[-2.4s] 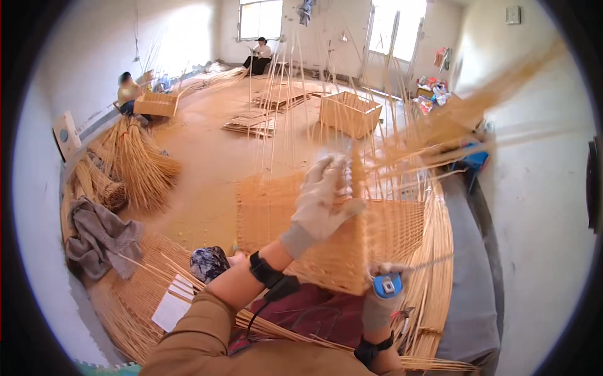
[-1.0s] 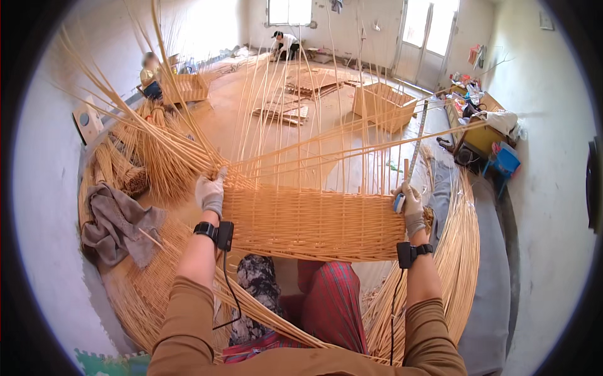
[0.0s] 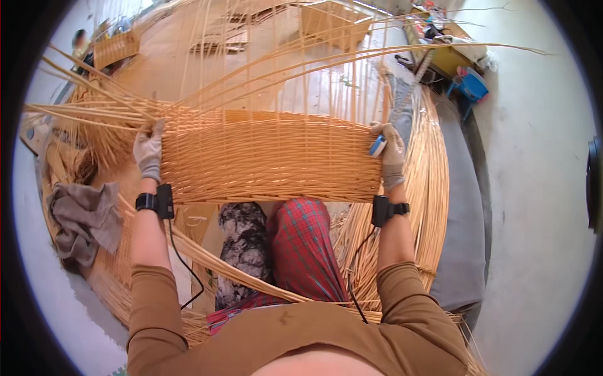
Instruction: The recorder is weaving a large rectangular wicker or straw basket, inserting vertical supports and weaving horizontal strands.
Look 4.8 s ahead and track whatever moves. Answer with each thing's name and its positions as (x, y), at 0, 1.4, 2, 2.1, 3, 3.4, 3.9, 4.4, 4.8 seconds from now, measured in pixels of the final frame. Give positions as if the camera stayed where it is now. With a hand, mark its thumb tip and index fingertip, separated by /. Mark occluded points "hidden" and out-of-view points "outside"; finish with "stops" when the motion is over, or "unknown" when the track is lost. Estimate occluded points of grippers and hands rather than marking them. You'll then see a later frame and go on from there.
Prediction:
large rectangular wicker basket: (269, 157) (269, 163) (277, 168) (281, 164) (273, 162) (277, 164) (271, 172) (274, 168) (274, 168)
blue tape measure: (378, 146) (371, 168) hidden hidden (369, 278) stops
single long wicker strand: hidden hidden hidden hidden hidden hidden hidden (281, 264) (354, 242)
left hand: (159, 127)/(156, 124) (273, 219)/(279, 192) (204, 127)/(197, 114) (197, 111)/(185, 99) (220, 129)/(212, 113) (184, 128)/(186, 120) (233, 178)/(209, 153) (234, 247)/(229, 244) (237, 182)/(232, 189)
right hand: (389, 127)/(374, 131) (382, 153)/(376, 152) (354, 283)/(351, 269) (357, 286)/(350, 274) (231, 100)/(239, 101) (250, 145)/(234, 133) (282, 143)/(276, 126) (315, 262)/(318, 259) (320, 266)/(315, 252)

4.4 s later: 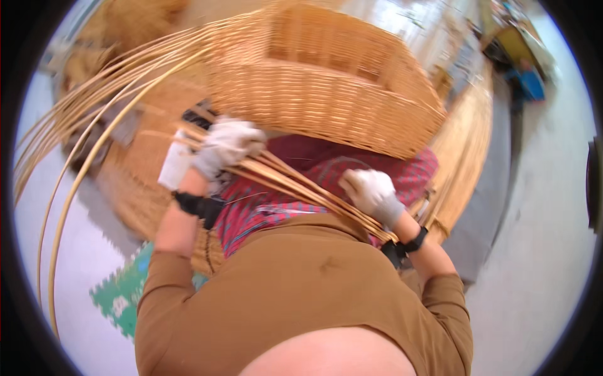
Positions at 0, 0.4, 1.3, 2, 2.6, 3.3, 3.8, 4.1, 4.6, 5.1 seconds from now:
large rectangular wicker basket: (320, 83) (320, 83) (331, 77) (339, 75) (339, 75) (339, 75) (337, 79) (335, 77) (327, 79) (322, 83)
single long wicker strand: (306, 180) (385, 181) (507, 143) (478, 124) (468, 126) (438, 109) (403, 96) hidden hidden hidden
left hand: (261, 150)/(256, 146) (284, 82)/(276, 88) (385, 108)/(389, 72) (420, 104)/(412, 103) (419, 101)/(416, 86) (414, 90)/(435, 88) (413, 48)/(407, 51) (474, 98)/(477, 61) (383, 210)/(388, 191) (137, 220)/(128, 214)
right hand: (341, 188)/(343, 186) (349, 195)/(348, 179) (496, 135)/(498, 130) (454, 109)/(455, 104) (464, 117)/(459, 107) (456, 129)/(439, 120) (415, 103)/(429, 98) (425, 85)/(432, 88) (427, 92)/(444, 91) (350, 181)/(344, 179)

